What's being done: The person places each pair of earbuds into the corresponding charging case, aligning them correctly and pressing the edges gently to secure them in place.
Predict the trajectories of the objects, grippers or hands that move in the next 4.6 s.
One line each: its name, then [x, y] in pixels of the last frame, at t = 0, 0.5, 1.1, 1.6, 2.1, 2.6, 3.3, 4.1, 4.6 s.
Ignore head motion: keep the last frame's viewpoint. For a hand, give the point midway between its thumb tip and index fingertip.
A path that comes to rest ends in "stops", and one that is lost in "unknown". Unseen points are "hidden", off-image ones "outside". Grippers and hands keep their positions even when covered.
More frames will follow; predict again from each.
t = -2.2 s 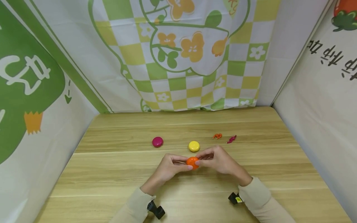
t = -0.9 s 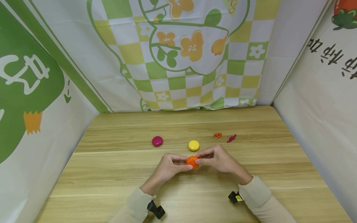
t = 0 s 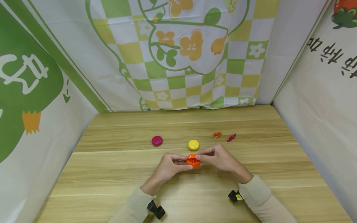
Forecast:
orange earbud: [215, 134] [215, 134] [215, 134] [215, 134] [215, 134] [213, 135] [213, 135] [209, 126] [206, 125]
right hand: [190, 156] [191, 155] [203, 138] [208, 130] [210, 129] [210, 132] [207, 134] [205, 124] [200, 124]

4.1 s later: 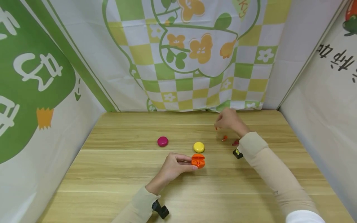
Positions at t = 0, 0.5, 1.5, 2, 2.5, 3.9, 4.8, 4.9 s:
orange earbud: [216, 128] [214, 127] [199, 150] [196, 154] [197, 154] [198, 155] [197, 156] hidden
right hand: [212, 126] [207, 126] [194, 151] [191, 155] stops

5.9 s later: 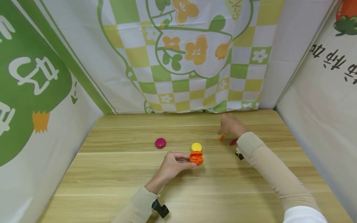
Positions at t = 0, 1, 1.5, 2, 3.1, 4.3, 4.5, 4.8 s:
orange earbud: [222, 138] [222, 140] [220, 135] [217, 131] [205, 142] [200, 153] stops
right hand: [217, 132] [218, 134] [217, 132] [209, 128] [199, 142] [194, 155] stops

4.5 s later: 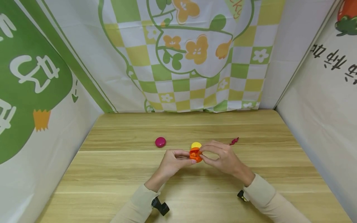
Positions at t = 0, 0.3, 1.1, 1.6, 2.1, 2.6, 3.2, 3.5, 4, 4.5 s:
orange charging case: [195, 155] [195, 156] [196, 156] [197, 156] [198, 157] [197, 157] [196, 149] [197, 139] [197, 134] [196, 137]
left hand: [189, 157] [189, 157] [189, 158] [190, 158] [191, 158] [191, 157] [189, 149] [190, 139] [189, 134] [188, 137]
right hand: [195, 154] [195, 155] [196, 155] [198, 147] [194, 149] [194, 152] [194, 147] [195, 138] [195, 132] [194, 135]

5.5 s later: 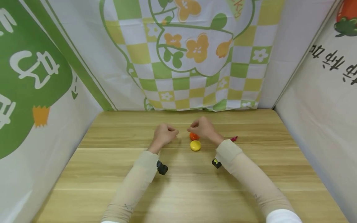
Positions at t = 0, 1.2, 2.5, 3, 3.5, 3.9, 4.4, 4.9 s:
magenta charging case: hidden [159, 140] [168, 136] [182, 143] [193, 152] [197, 157] [199, 159] [200, 160]
left hand: [173, 131] [151, 142] [162, 137] [176, 144] [187, 152] [192, 157] stops
right hand: [184, 129] [158, 136] [167, 136] [181, 144] [191, 152] [196, 158] stops

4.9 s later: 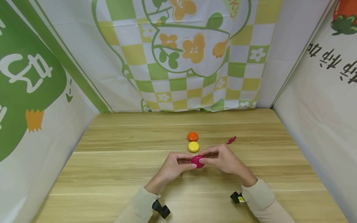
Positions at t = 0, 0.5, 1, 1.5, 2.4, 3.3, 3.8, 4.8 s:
magenta earbud: [230, 142] [230, 142] [230, 142] [230, 142] [229, 142] [228, 142] [226, 140] [224, 137]
right hand: [194, 158] [195, 154] [195, 153] [206, 145] [225, 139] [223, 140] [222, 138] [219, 134]

